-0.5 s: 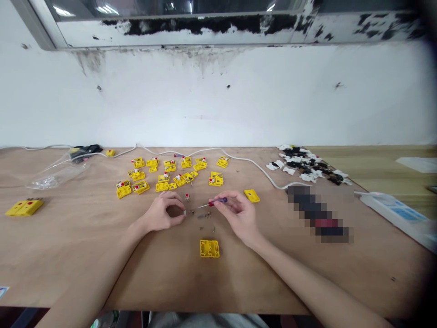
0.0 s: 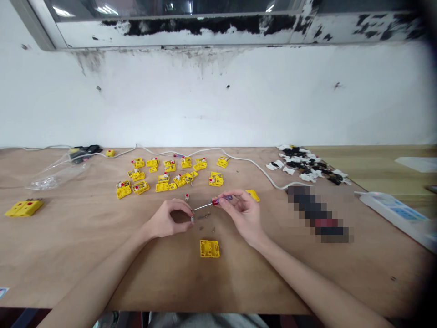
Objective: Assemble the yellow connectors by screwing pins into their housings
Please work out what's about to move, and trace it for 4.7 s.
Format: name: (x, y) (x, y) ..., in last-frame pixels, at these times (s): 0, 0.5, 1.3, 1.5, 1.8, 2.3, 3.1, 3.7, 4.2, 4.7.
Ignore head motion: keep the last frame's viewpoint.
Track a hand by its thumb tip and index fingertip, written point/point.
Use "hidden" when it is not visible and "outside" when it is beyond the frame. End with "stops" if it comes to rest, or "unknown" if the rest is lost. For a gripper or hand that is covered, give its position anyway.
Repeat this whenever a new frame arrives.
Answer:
small screwdriver with red and purple handle: (214, 202) (215, 204) (216, 205) (216, 206) (216, 206) (217, 206) (219, 204) (217, 207) (221, 202) (236, 207)
small silvery-white connector pin: (193, 220) (194, 226) (197, 231) (198, 232) (199, 232) (199, 234) (200, 232) (199, 233) (200, 231) (216, 245)
left hand: (193, 224)/(193, 220) (190, 232)/(195, 228) (195, 238)/(198, 233) (195, 238)/(199, 232) (196, 237)/(199, 233) (195, 239)/(201, 235) (196, 237)/(202, 233) (196, 239)/(201, 234) (198, 236)/(202, 231) (217, 252)/(216, 246)
right hand: (220, 201)/(225, 197) (220, 200)/(224, 194) (218, 200)/(220, 192) (219, 200)/(221, 191) (219, 199)/(221, 191) (220, 197)/(221, 190) (224, 195)/(225, 188) (221, 203)/(220, 192) (227, 197)/(226, 187) (240, 197)/(238, 187)

